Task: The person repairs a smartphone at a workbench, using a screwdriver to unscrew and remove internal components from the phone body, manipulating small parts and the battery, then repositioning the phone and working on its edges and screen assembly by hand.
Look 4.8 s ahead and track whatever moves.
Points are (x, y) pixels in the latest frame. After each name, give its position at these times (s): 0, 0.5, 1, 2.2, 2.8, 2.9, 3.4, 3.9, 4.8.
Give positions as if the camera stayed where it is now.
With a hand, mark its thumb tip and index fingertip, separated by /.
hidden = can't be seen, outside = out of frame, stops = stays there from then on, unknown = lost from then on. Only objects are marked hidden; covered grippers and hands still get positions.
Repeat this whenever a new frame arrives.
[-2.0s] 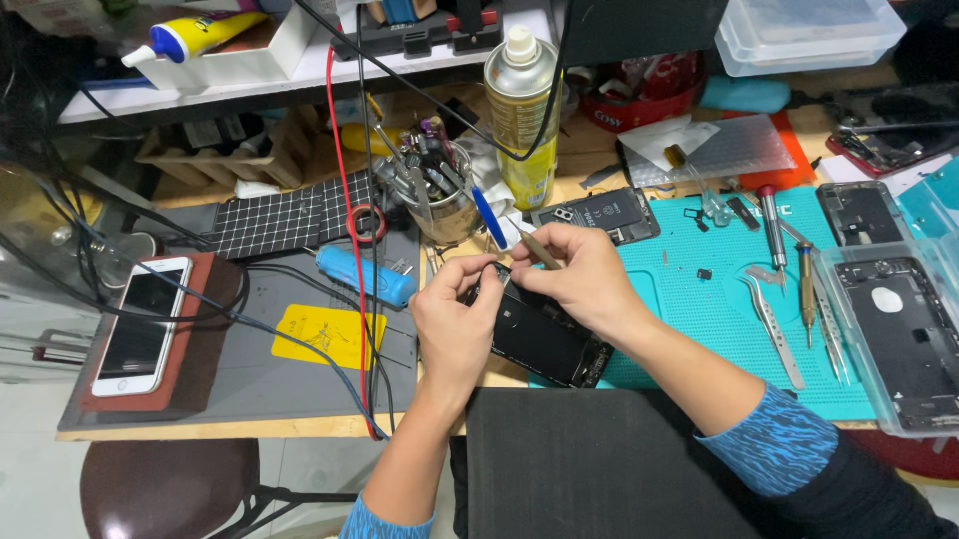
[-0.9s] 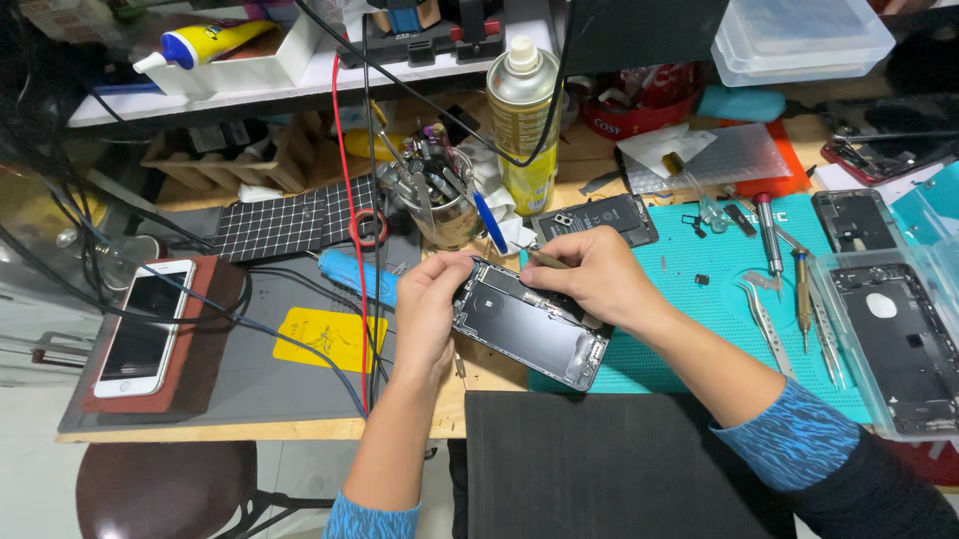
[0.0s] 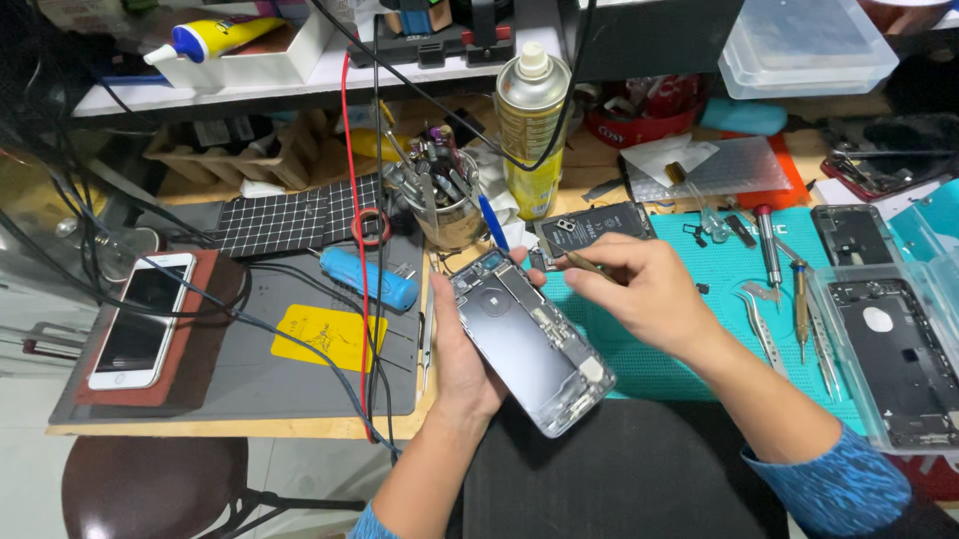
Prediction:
opened black smartphone body with logic board: (530, 343) (546, 354) (564, 380) (572, 395) (572, 393) (571, 393) (571, 394) (571, 397) (568, 362)
bronze-handled precision screwdriver: (593, 268) (591, 292) (610, 289) (616, 303) (615, 303) (615, 303) (614, 302) (612, 303) (582, 301)
left hand: (432, 274)/(520, 255) (437, 280)/(541, 261) (457, 282)/(564, 291) (459, 288)/(552, 286) (462, 289)/(550, 282) (463, 288)/(552, 283) (463, 289)/(553, 283) (463, 291)/(551, 286) (513, 315)/(536, 261)
right hand: (569, 277)/(561, 266) (571, 293)/(576, 274) (595, 291)/(589, 271) (593, 302)/(589, 283) (589, 300)/(585, 281) (588, 301)/(585, 282) (586, 300)/(580, 284) (582, 300)/(576, 284) (566, 298)/(566, 278)

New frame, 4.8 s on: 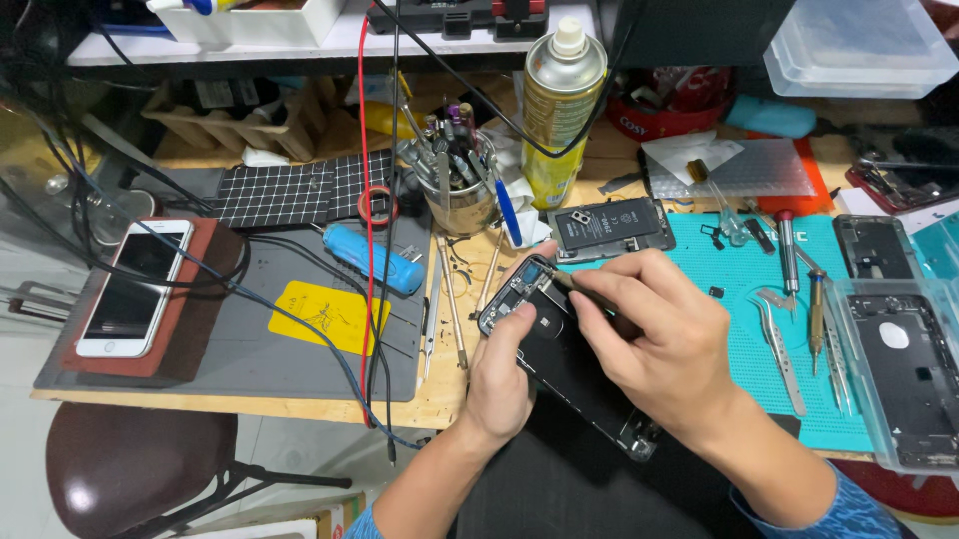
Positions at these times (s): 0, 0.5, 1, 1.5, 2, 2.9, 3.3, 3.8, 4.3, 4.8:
opened black smartphone body with logic board: (574, 359) (570, 342) (574, 346) (571, 349) (574, 348) (573, 346) (573, 348) (570, 348) (563, 348) (558, 347)
bronze-handled precision screwdriver: (596, 299) (596, 310) (597, 314) (585, 306) (591, 310) (586, 307) (586, 310) (583, 312) (576, 309) (572, 310)
left hand: (521, 307)/(549, 253) (555, 326)/(573, 299) (556, 333)/(575, 311) (556, 336)/(572, 317) (554, 334)/(572, 318) (551, 335)/(567, 317) (550, 337)/(566, 319) (549, 333)/(561, 310) (545, 331)/(557, 309) (540, 333)/(553, 308)
right hand: (579, 294)/(581, 274) (573, 302)/(579, 277) (571, 302)/(577, 280) (563, 304)/(576, 279) (557, 303)/(574, 279) (554, 303)/(572, 278) (555, 300)/(572, 285) (551, 300)/(562, 282) (547, 305)/(561, 280) (546, 301)/(554, 281)

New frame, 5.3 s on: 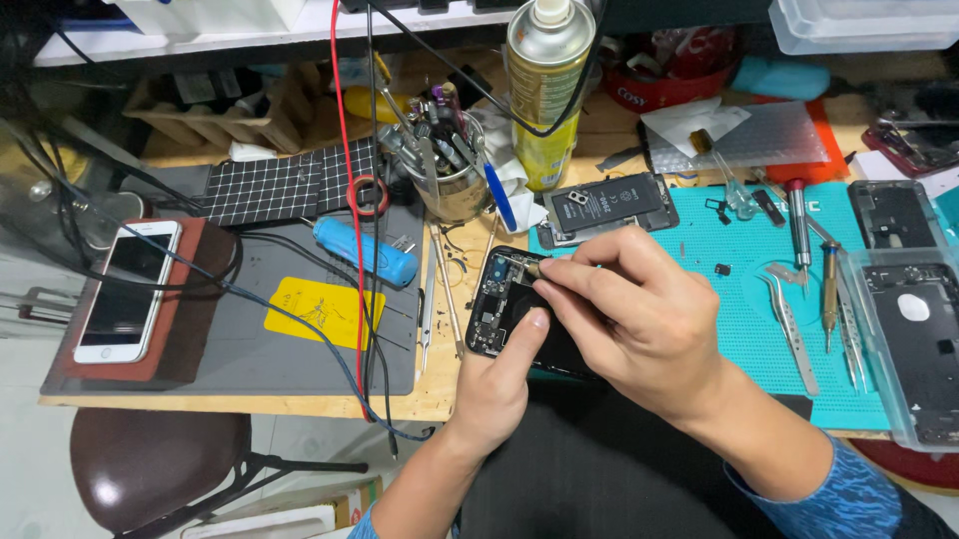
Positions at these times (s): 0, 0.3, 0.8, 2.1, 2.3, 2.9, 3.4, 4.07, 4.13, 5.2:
opened black smartphone body with logic board: (557, 331) (555, 331) (563, 332) (587, 403) (594, 405) (589, 424) (576, 428) (593, 430) (599, 430) (551, 301)
bronze-handled precision screwdriver: (572, 292) (572, 294) (591, 282) (625, 261) (638, 261) (649, 261) (656, 265) (654, 258) (653, 258) (682, 245)
left hand: (538, 318)/(551, 293) (533, 317)/(546, 286) (531, 316)/(541, 286) (567, 354)/(610, 316) (574, 359)/(610, 322) (556, 351)/(621, 312) (550, 357)/(623, 330) (552, 348)/(629, 333) (556, 345)/(624, 333) (515, 284)/(543, 280)
right hand: (544, 283)/(551, 262) (543, 285)/(549, 265) (555, 275)/(566, 249) (618, 277)/(607, 263) (619, 286)/(608, 268) (628, 285)/(615, 266) (633, 295)/(620, 276) (637, 291)/(623, 267) (636, 291)/(623, 267) (681, 261)/(652, 246)

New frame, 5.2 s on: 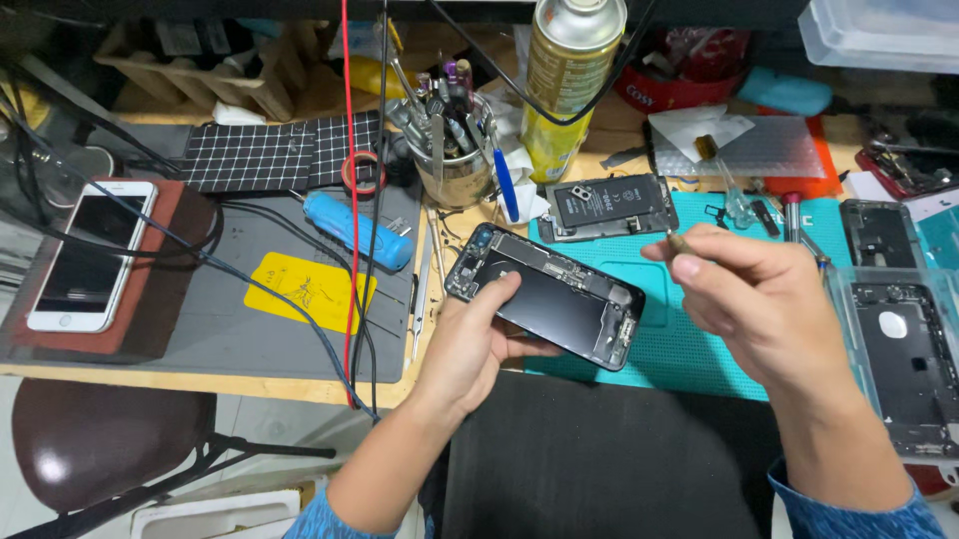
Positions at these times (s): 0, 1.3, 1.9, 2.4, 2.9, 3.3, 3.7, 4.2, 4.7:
opened black smartphone body with logic board: (545, 296) (571, 319) (572, 323) (572, 323) (571, 320) (561, 315) stops
bronze-handled precision screwdriver: (682, 249) (620, 299) (618, 301) (620, 304) (626, 304) (621, 290) (592, 283) stops
left hand: (511, 276)/(538, 274) (545, 303)/(541, 279) (548, 307)/(541, 293) (547, 307)/(542, 296) (549, 306)/(540, 287) (529, 301)/(455, 226) (539, 310)/(466, 230) stops
right hand: (680, 264)/(652, 248) (618, 305)/(607, 292) (611, 308)/(603, 298) (611, 308)/(605, 301) (617, 307)/(608, 297) (603, 289)/(604, 263) (570, 274)/(578, 260) stops

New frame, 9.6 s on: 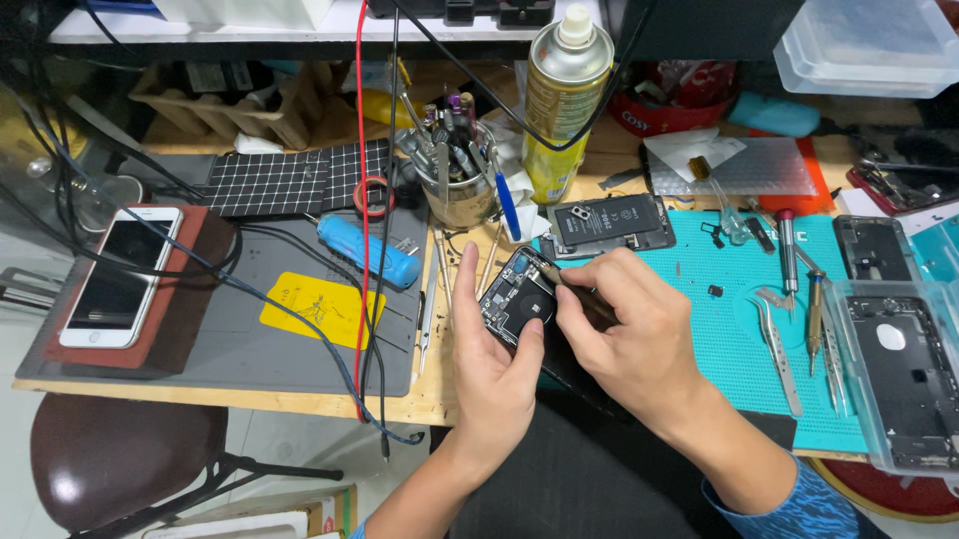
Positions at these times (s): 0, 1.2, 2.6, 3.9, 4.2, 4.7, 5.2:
bronze-handled precision screwdriver: (584, 298) (612, 304) (584, 298) (583, 291) stops
left hand: (539, 327)/(469, 248) (534, 303)/(473, 222) (547, 324)/(481, 244) (543, 322)/(509, 252) stops
right hand: (561, 288)/(572, 276) (590, 289)/(598, 276) (565, 292)/(575, 282) (568, 281)/(575, 268) (563, 280)/(577, 264) (561, 276)/(579, 258) (555, 278)/(580, 253)

